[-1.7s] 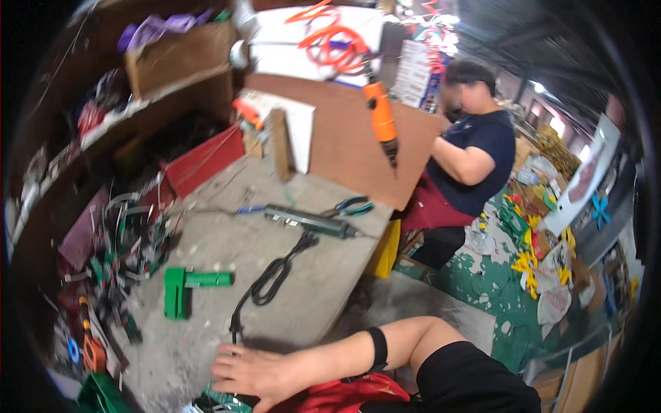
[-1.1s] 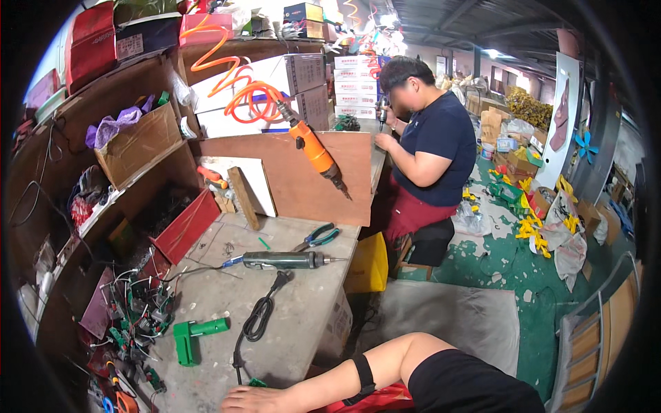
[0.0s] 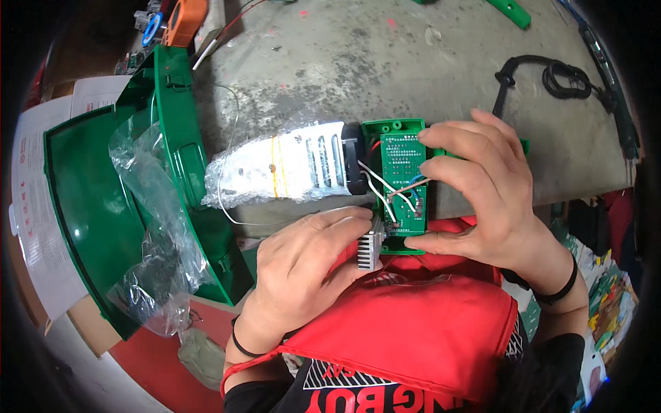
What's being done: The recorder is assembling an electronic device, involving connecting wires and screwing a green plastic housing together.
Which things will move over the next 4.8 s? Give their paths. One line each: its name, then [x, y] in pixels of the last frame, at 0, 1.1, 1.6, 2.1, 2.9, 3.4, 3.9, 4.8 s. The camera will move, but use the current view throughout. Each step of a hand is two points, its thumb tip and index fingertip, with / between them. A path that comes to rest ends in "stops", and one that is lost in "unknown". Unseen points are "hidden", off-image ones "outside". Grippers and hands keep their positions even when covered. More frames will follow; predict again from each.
left hand: [374, 262]/[363, 223] [364, 262]/[363, 222] [369, 256]/[370, 214] [350, 243]/[337, 211] [362, 217]/[360, 180] [359, 213]/[370, 178] [365, 211]/[376, 179] [353, 221]/[365, 190]
right hand: [422, 232]/[433, 167] [420, 240]/[428, 174] [429, 188]/[422, 157] [332, 153]/[332, 138] [350, 154]/[338, 150] [353, 152]/[343, 143] [359, 149]/[347, 139] [346, 173]/[348, 163]

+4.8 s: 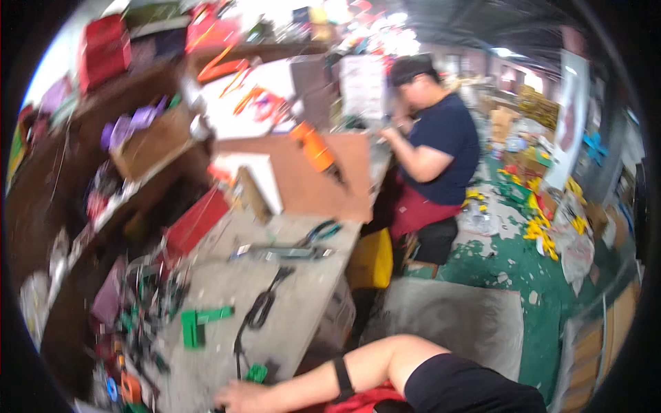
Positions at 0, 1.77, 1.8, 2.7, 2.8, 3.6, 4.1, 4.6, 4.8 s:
left hand: outside outside outside outside outside outside stops
right hand: outside [247, 405]/[233, 406] [247, 405]/[232, 406] [249, 403]/[233, 404] [247, 405]/[234, 404] [249, 410]/[237, 409] [239, 392]/[226, 394] [236, 383]/[222, 381] [261, 331]/[237, 332]

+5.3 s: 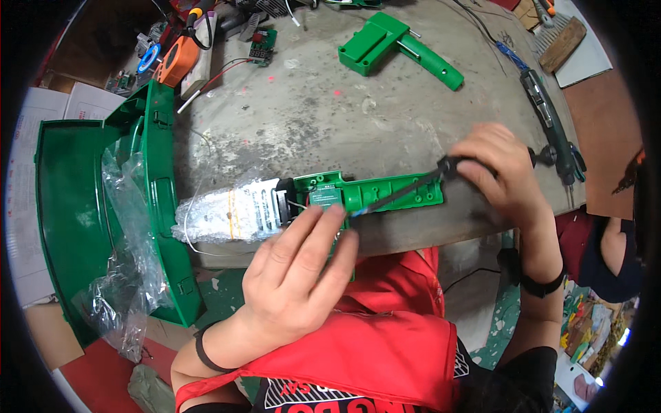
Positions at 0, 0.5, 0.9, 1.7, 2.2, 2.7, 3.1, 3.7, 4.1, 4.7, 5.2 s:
green pipe welder with bubble-wrapped heating plate: [281, 205] [283, 208] [285, 208] [292, 208] [295, 200] [301, 201] [301, 199] [297, 199] [302, 183] [295, 186] [268, 198]
green plastic housing cover: [387, 44] [387, 44] [387, 44] [386, 51] [442, 45] [494, 126] [387, 177] [347, 216] [353, 200] [325, 195] [334, 207]
black power cord: [506, 160] [508, 171] [505, 162] [477, 146] stops
left hand: [331, 259]/[341, 236] [352, 246]/[378, 194] [353, 248]/[386, 195] [366, 238]/[388, 191] [366, 231]/[386, 185] [373, 232]/[388, 188] [367, 267]/[368, 237] [324, 277]/[315, 237] [322, 259]/[317, 220] [324, 257]/[318, 221] [336, 181]/[320, 135]
right hand: [462, 164]/[461, 148] [453, 191]/[447, 179] [455, 195]/[449, 187] [401, 64]/[411, 41] [452, 76]/[457, 65] [455, 141]/[444, 90] [383, 172]/[389, 120] [392, 206]/[365, 157] [397, 193]/[368, 143] [351, 249]/[333, 245] [371, 164]/[347, 123]

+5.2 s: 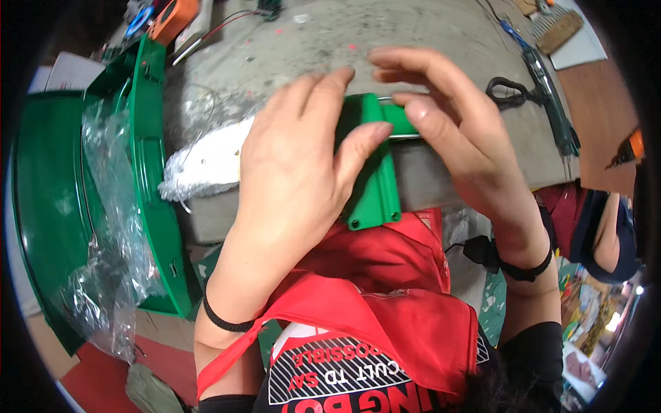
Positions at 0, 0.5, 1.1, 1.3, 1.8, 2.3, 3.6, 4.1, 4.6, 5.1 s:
green pipe welder with bubble-wrapped heating plate: [289, 142] [326, 137] [334, 138] [324, 137] [340, 131] [388, 134] [354, 127] [334, 129] [311, 153] [316, 147]
green plastic housing cover: [372, 150] [379, 160] [382, 168] [377, 164] [406, 148] [403, 147] [414, 148] [417, 147] [384, 149] [384, 141]
dark green electric screwdriver: [548, 99] [548, 99] [548, 99] [548, 99] [548, 99] [548, 99] [548, 99] [548, 99] [549, 96] [610, 122]
black power cord: [507, 92] [507, 92] [507, 92] [507, 92] [526, 99] [522, 104] [508, 89] [506, 102] stops
left hand: [370, 123]/[355, 72] [371, 133]/[369, 107] [371, 135]/[372, 113] [365, 141]/[372, 111] [405, 168]/[430, 117] [395, 170]/[415, 122] [409, 171]/[425, 123] [413, 174]/[427, 126] [417, 166]/[426, 131] [424, 154]/[430, 129]
right hand: [414, 104]/[381, 64] [415, 117]/[423, 116] [404, 136]/[418, 128] [427, 144]/[426, 116] [460, 159]/[465, 141] [454, 154]/[460, 151] [464, 156]/[463, 149] [437, 167]/[439, 135] [549, 123]/[559, 100] [609, 102]/[604, 79]

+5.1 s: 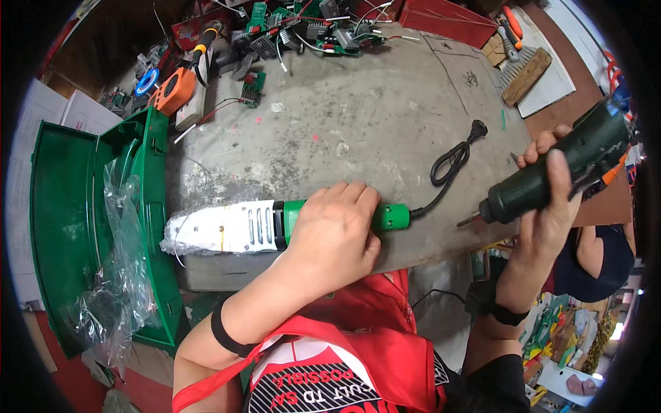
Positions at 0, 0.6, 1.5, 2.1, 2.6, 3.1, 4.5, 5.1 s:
green pipe welder with bubble-wrapped heating plate: [279, 225] [270, 230] [275, 229] [288, 228] [286, 227] [287, 227] [299, 210] [294, 209]
dark green electric screwdriver: [558, 165] [533, 193] [542, 197] [506, 219] [490, 189] [479, 229] [473, 212] [350, 332]
left hand: [367, 228]/[371, 207] [359, 237]/[349, 214] [361, 241]/[359, 219] [372, 241]/[372, 221] [373, 240]/[371, 221] [374, 233]/[373, 222] [341, 279]/[361, 236] [334, 277]/[353, 241]
right hand: [551, 148]/[552, 122] [490, 194]/[522, 166] [592, 205]/[542, 152] [551, 225]/[482, 158] [534, 178]/[461, 100] [502, 305]/[484, 202] [593, 266]/[590, 206] outside/[286, 353]

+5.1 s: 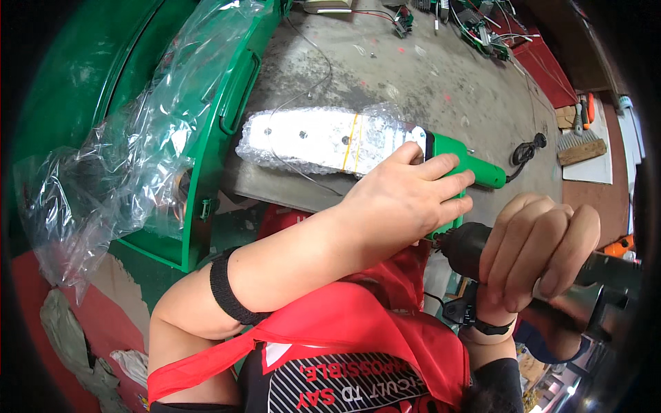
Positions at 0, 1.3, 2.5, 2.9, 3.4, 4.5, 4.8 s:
green pipe welder with bubble-wrapped heating plate: [408, 148] [397, 155] [398, 167] [395, 168] [394, 162] stops
green plastic housing cover: [450, 172] [443, 172] [440, 183] stops
dark green electric screwdriver: [542, 266] [593, 245] [530, 176] [529, 175] [527, 172] [523, 209] [526, 207]
left hand: [413, 234]/[464, 203] [432, 251]/[466, 199] [412, 200]/[408, 138] [412, 202]/[409, 142] [409, 197]/[406, 131] [405, 203]/[405, 131] [408, 202]/[406, 133]
right hand: [529, 357]/[559, 265] [617, 297]/[633, 234] [566, 168]/[553, 156] [564, 162]/[551, 152] [565, 162]/[551, 147] [560, 205]/[550, 191] [562, 205]/[551, 190]

